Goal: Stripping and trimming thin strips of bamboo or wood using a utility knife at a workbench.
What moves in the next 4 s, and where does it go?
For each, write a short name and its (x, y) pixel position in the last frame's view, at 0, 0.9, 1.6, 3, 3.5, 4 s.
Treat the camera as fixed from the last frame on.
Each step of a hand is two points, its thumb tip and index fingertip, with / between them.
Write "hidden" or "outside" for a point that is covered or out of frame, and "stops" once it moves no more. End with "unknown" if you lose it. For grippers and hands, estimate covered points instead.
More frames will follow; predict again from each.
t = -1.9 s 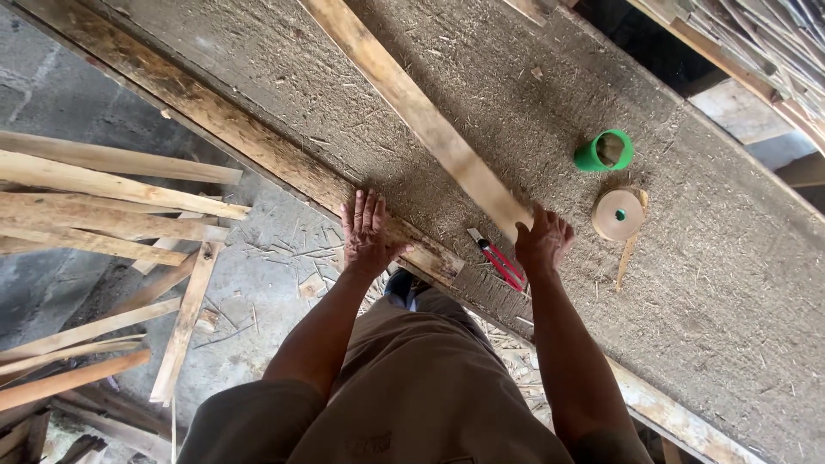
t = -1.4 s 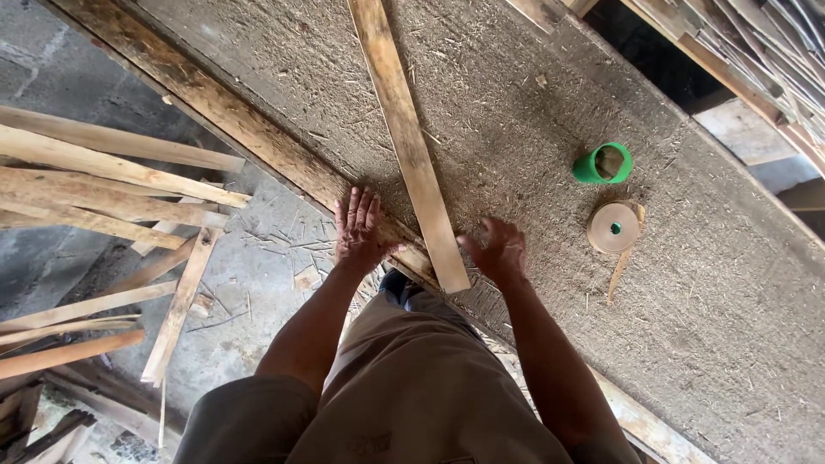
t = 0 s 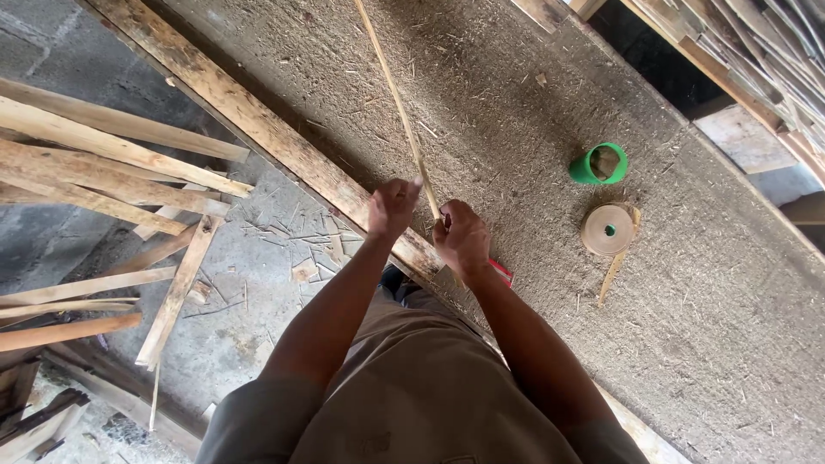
wide square-ended wood strip: (384, 67) (384, 82) (629, 92) (800, 232) (777, 185) (807, 207)
left hand: (418, 178)/(411, 199) (415, 198)/(419, 178) (439, 246)/(458, 234) (563, 127)/(566, 122) (496, 202)/(491, 150) (494, 202)/(492, 149)
right hand: (442, 221)/(445, 217) (442, 230)/(446, 219) (515, 241)/(530, 214) (712, 228)/(718, 224) (707, 171)/(713, 169) (724, 181)/(749, 206)

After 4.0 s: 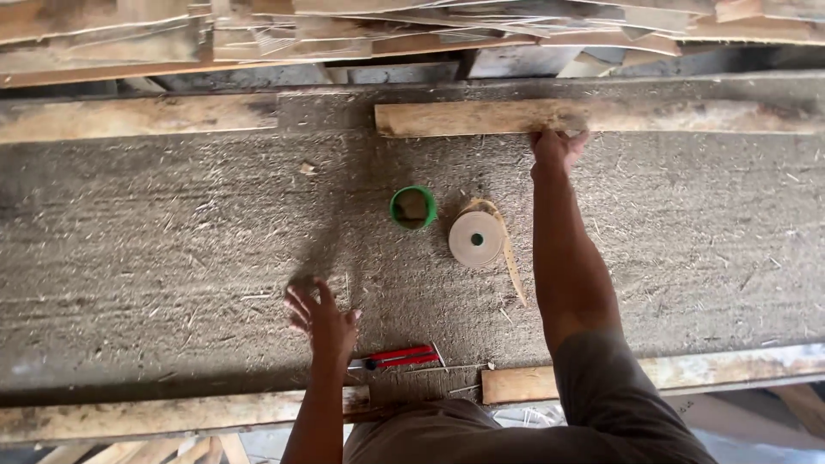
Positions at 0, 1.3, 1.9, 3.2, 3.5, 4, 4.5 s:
red utility knife: (398, 357) (398, 357) (398, 357) (390, 343) (425, 303) (306, 303) (242, 336)
wide square-ended wood strip: (619, 117) (511, 103) (505, 98) (399, 94) stops
left hand: (356, 309)/(314, 273) (359, 307)/(313, 274) (358, 306)/(311, 273) (272, 353)/(267, 356) (220, 434)/(222, 433) outside outside
right hand: (543, 128)/(585, 128) (454, 114)/(461, 116) (454, 109)/(456, 117) (381, 364)/(374, 347) (418, 326)/(407, 307) (288, 339)/(283, 315) (220, 374)/(214, 355)

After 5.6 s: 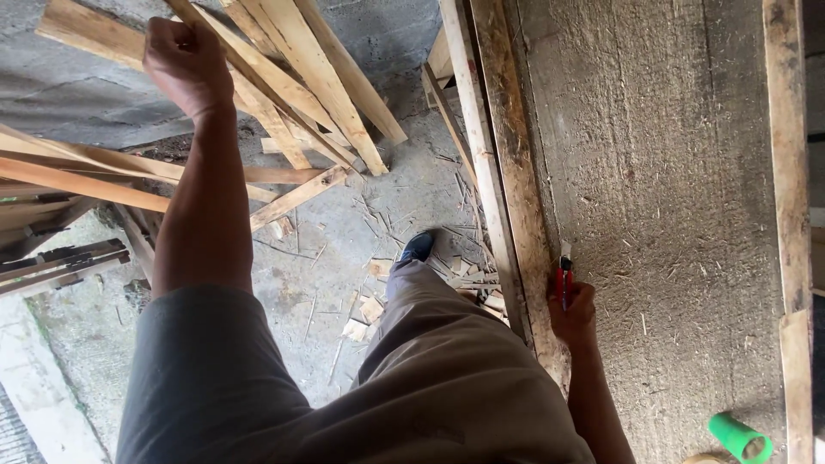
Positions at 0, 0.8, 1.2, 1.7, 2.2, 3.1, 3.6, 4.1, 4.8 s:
mottled rough-edged wood strip: (245, 71) (234, 77) (207, 85) (210, 73) (212, 65) (190, 32) stops
tapered wood strip with dark tip: (320, 71) (320, 71) (320, 71) (320, 71) (320, 71) (320, 71) (303, 54) (294, 52) (256, 44)
left hand: (191, 29)/(193, 40) (175, 28)/(177, 33) (191, 53)/(110, 65) (202, 71)/(158, 11) (221, 73)/(175, 14) outside outside outside (257, 32)/(263, 28)

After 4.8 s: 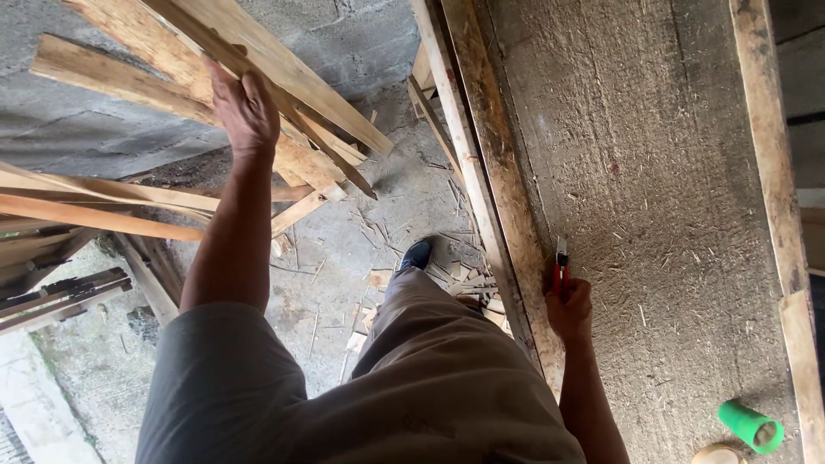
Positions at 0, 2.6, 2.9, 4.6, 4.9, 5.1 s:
red utility knife: (561, 272) hidden (714, 155) (526, 221) (512, 222) (510, 223)
tapered wood strip with dark tip: (245, 75) (584, 172) (632, 170) (633, 368) (458, 320) (380, 299)
left hand: (241, 68)/(248, 62) (462, 228)/(463, 225) (472, 242)/(474, 229) (214, 212)/(321, 132) unknown

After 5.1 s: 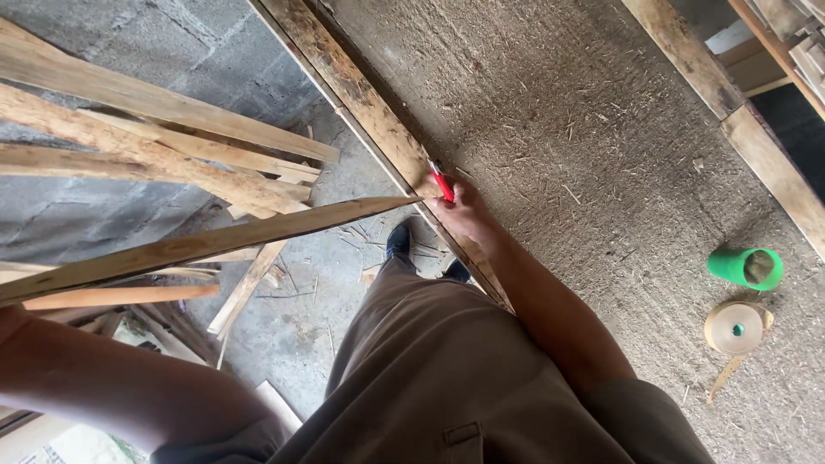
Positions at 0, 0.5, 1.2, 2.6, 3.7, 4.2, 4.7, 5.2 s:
red utility knife: (442, 183) (513, 162) (639, 219) (661, 307) (625, 340) (622, 326) (619, 323) (619, 334)
tapered wood strip with dark tip: (167, 230) (171, 268) (279, 213) (406, 245) (433, 257) (456, 265) (447, 255) (449, 257)
right hand: (434, 199)/(433, 177) (482, 175)/(480, 177) (608, 225)/(608, 216) (636, 306)/(653, 308) (621, 347)/(630, 344) (626, 338)/(624, 319) (616, 339)/(628, 321) (625, 346)/(623, 328)

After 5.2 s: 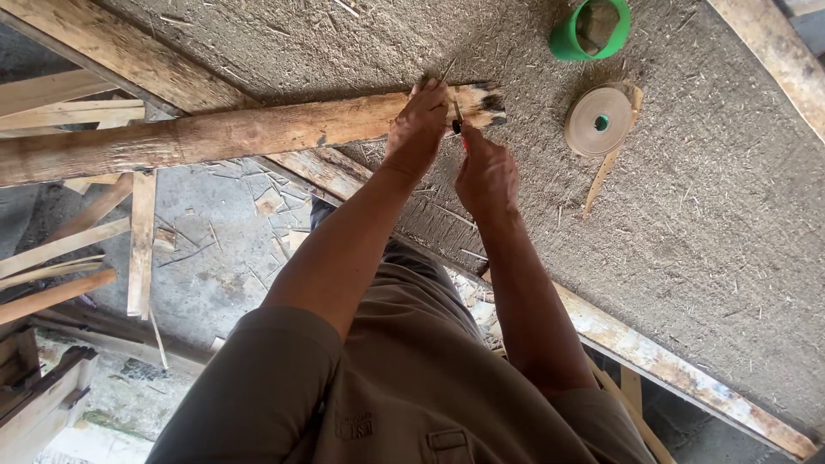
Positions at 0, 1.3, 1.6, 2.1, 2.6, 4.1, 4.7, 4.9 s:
red utility knife: (462, 135) (475, 152) (463, 123) (457, 121) (458, 126) (459, 137) (451, 121) (450, 120)
tapered wood strip with dark tip: (206, 138) (202, 135) (197, 135) (197, 133) (188, 136) (169, 143) (175, 141) (179, 140)
left hand: (446, 120)/(448, 105) (439, 105)/(442, 102) (436, 111)/(447, 94) (437, 113)/(448, 92) (427, 109)/(442, 110) (431, 110)/(438, 102) (437, 113)/(440, 100) (435, 116)/(441, 100)
right hand: (473, 147)/(463, 126) (482, 163)/(473, 150) (472, 134)/(463, 115) (469, 132)/(462, 110) (473, 146)/(459, 119) (469, 145)/(457, 133) (462, 129)/(452, 113) (460, 131)/(450, 112)

